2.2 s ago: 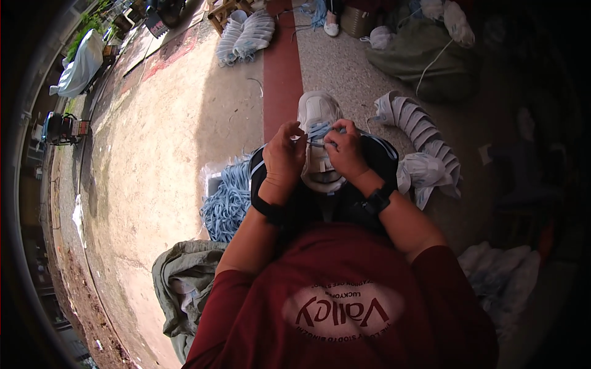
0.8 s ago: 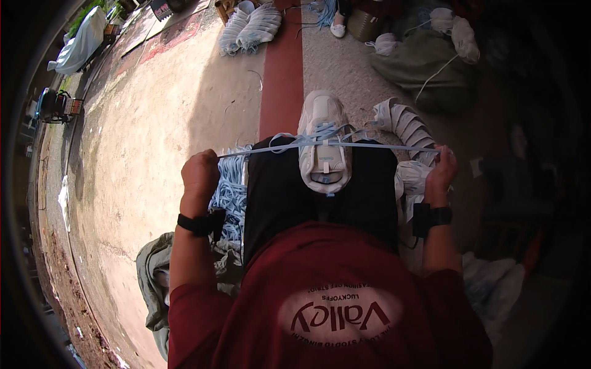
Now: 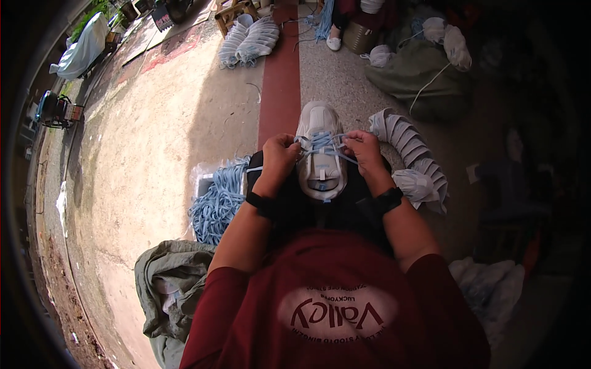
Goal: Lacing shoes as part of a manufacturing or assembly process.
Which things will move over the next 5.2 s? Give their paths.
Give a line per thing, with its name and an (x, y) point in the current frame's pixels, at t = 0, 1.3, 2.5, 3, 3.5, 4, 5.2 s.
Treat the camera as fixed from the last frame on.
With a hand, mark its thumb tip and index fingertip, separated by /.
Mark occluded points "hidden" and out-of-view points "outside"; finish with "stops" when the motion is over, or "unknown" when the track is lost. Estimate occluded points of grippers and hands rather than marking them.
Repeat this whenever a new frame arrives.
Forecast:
left hand: (299, 144)/(297, 145) (296, 139)/(297, 139) (304, 133)/(301, 144) (299, 145)/(289, 145) (266, 155)/(265, 153) (309, 159)/(302, 148) (314, 161)/(304, 154)
right hand: (343, 140)/(342, 137) (340, 149)/(340, 147) (343, 147)/(348, 146) (340, 145)/(348, 151) (380, 157)/(381, 153) (331, 147)/(329, 148) (335, 142)/(334, 140)

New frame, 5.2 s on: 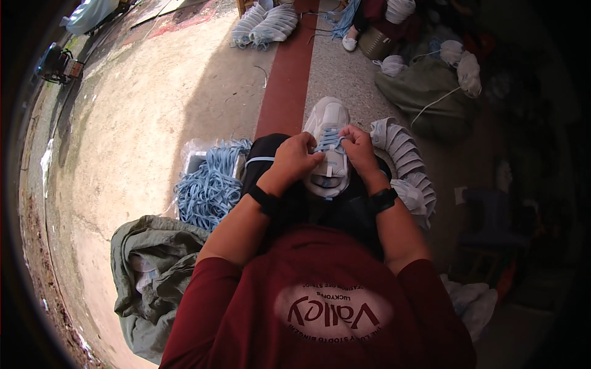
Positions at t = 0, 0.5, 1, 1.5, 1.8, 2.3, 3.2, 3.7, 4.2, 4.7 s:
light blue shoelace: (329, 140) (329, 140) (335, 141) (334, 141) (332, 139) (332, 139) (336, 136) (325, 137) (315, 134) (331, 137)
left hand: (320, 156)/(311, 148) (321, 155)/(311, 148) (323, 156)/(312, 148) (321, 148)/(312, 145) (287, 131)/(279, 135) (317, 154)/(320, 144) (321, 151)/(323, 144) (217, 155)/(218, 154) (158, 213)/(158, 214) (270, 163)/(266, 168)
right hand: (344, 141)/(342, 139) (340, 152)/(342, 150) (354, 133)/(355, 132) (350, 143)/(352, 144) (341, 149)/(347, 146) (344, 155)/(349, 147) (354, 154)/(351, 152) (411, 189)/(409, 187) (421, 245)/(420, 245) (373, 187)/(375, 190)

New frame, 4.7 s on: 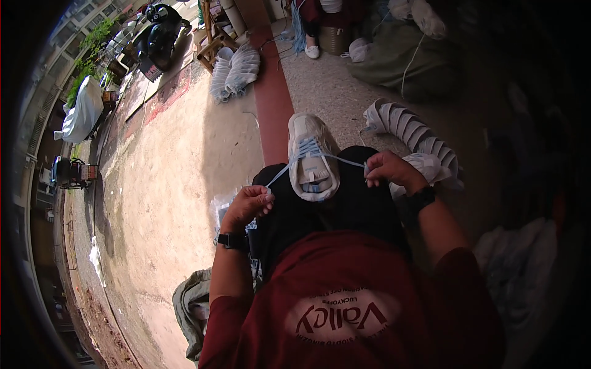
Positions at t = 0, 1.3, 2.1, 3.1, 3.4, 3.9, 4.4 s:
left hand: (269, 194)/(268, 199) (303, 164)/(303, 163) (305, 171)/(302, 174) (299, 156)/(297, 154) (300, 158)/(297, 157) (298, 167)/(296, 159) (314, 159)/(308, 159)
right hand: (370, 176)/(374, 177) (318, 162)/(323, 160) (328, 159)/(331, 158) (313, 165)/(308, 158) (313, 163)/(306, 157) (306, 163)/(307, 161) (361, 146)/(358, 150)

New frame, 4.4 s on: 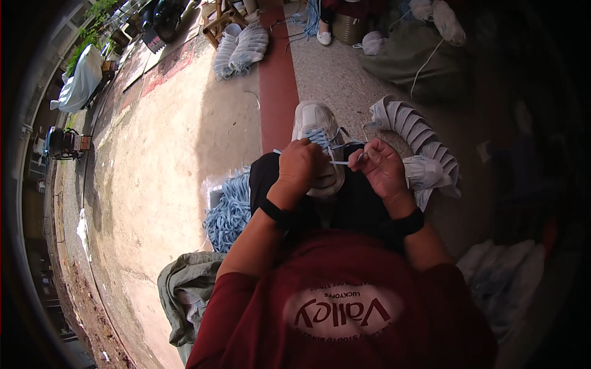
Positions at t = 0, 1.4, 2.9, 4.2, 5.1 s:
left hand: (319, 152)/(313, 151) (294, 145)/(297, 150) (220, 184)/(220, 181) (276, 176)/(273, 182) (297, 172)/(298, 173)
right hand: (374, 147)/(369, 150) (337, 141)/(335, 140) (430, 164)/(431, 163) (336, 149)/(342, 152) (326, 158)/(331, 158)

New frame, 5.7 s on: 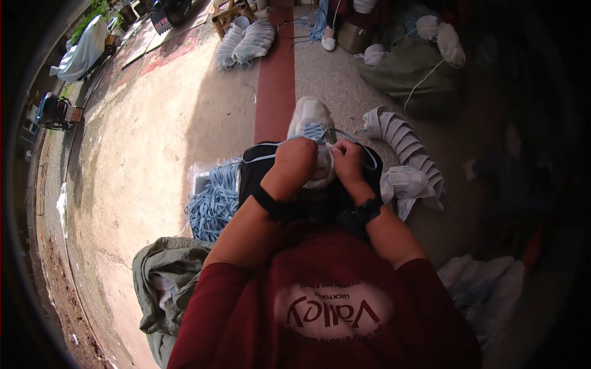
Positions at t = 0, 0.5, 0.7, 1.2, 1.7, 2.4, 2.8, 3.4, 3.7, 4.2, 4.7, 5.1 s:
left hand: (307, 159)/(305, 156) (289, 145)/(288, 148) (295, 142)/(295, 142) (300, 150)/(298, 148) (304, 152)/(301, 147) (323, 158)/(320, 149) (324, 158)/(324, 150) (234, 157)/(234, 156) (217, 166)/(218, 167) (276, 139)/(278, 139) (311, 142)/(309, 140) (265, 120)/(266, 124)
right hand: (331, 149)/(332, 150) (310, 153)/(308, 149) (314, 151)/(310, 147) (311, 162)/(309, 150) (307, 153)/(308, 148) (363, 134)/(361, 134) (364, 131)/(364, 132) (407, 157)/(410, 154) (408, 170)/(410, 168) (423, 171)/(420, 167) (418, 176)/(417, 172) (438, 167)/(437, 164)

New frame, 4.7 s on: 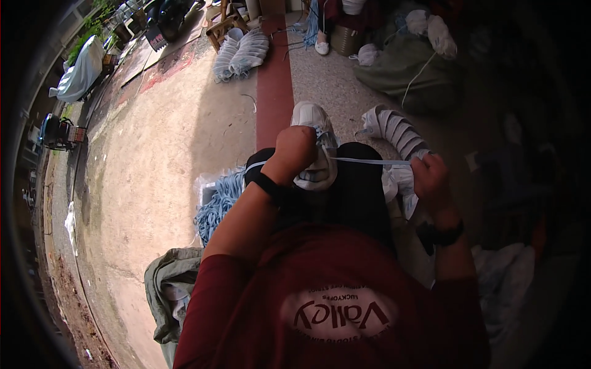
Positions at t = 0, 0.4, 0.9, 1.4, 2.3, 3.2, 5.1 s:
left hand: (310, 145)/(308, 144) (264, 127)/(266, 131) (206, 179)/(207, 178) (198, 203)/(198, 201) (248, 190)/(251, 192) (300, 170)/(296, 173) (302, 163)/(295, 149)
right hand: (417, 168)/(415, 164) (438, 159)/(436, 156) (439, 169)/(440, 168) (371, 169)/(374, 171) (322, 152)/(326, 151) (329, 161)/(333, 160) (312, 168)/(310, 168)

